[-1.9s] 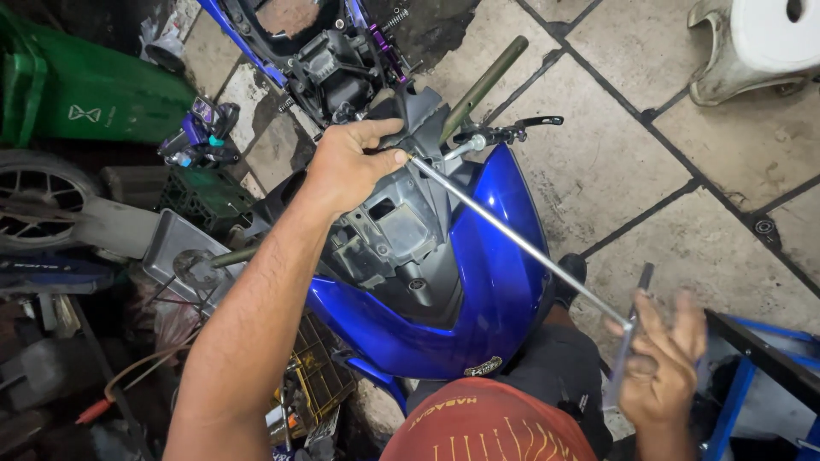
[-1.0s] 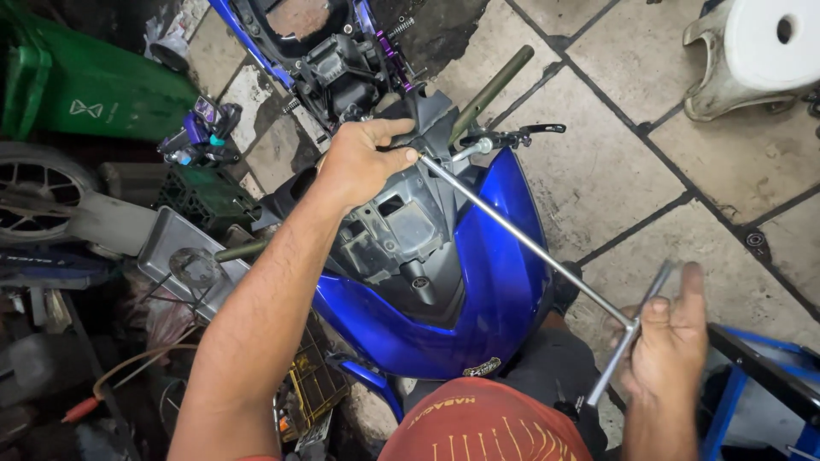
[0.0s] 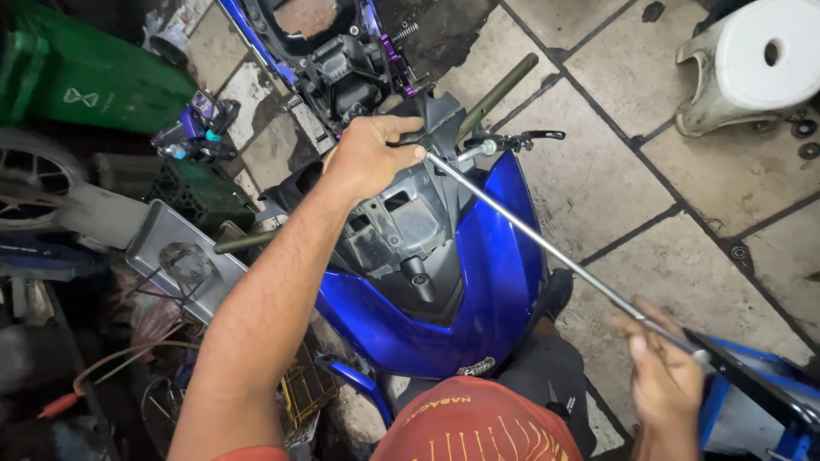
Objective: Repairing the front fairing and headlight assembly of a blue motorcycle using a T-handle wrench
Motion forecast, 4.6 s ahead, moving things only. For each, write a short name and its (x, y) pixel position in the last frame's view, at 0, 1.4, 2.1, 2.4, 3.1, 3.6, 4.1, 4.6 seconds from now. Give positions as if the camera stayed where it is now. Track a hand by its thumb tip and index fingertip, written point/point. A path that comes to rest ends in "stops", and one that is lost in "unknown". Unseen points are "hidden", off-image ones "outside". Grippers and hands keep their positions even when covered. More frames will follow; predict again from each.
silver T-handle wrench: (551, 250) (543, 245) (538, 249) (535, 244) (524, 253) (520, 259) (541, 248) (537, 241)
right hand: (638, 343)/(625, 319) (646, 314)/(647, 299) (645, 321)/(641, 318) (637, 315)/(643, 304) (639, 302)/(661, 282) (604, 363)/(619, 311) (621, 329)/(599, 322) (625, 340)/(625, 316)

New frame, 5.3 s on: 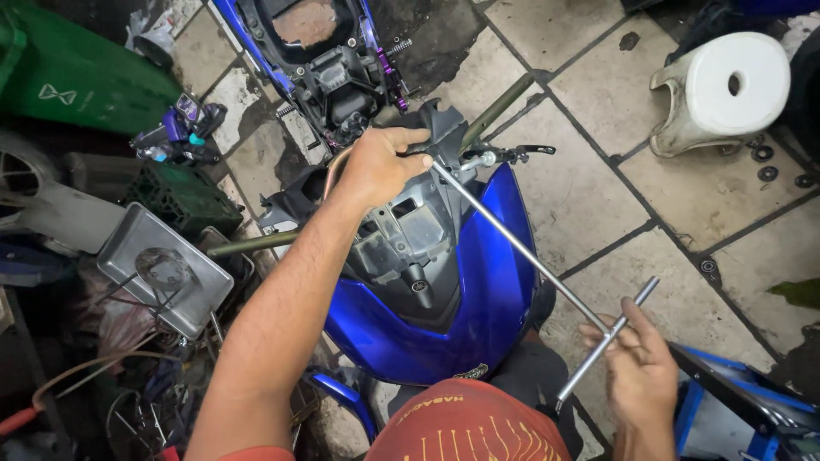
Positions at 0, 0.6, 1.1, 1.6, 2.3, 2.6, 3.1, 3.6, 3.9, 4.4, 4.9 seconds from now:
left hand: (431, 160)/(427, 132) (433, 159)/(429, 132) (434, 158)/(432, 132) (433, 157)/(430, 132) (433, 159)/(431, 132) (432, 158)/(429, 131) (402, 179)/(388, 139) (393, 248)/(347, 207) (400, 230)/(362, 172) (423, 162)/(410, 131) (422, 163)/(413, 134)
right hand: (611, 337)/(632, 302) (620, 320)/(639, 291) (612, 333)/(628, 308) (619, 308)/(625, 307) (601, 327)/(600, 330) (596, 313)/(603, 296) (598, 328)/(606, 303) (620, 314)/(615, 296) (610, 308)/(647, 286) (611, 315)/(604, 301) (599, 320)/(584, 308)

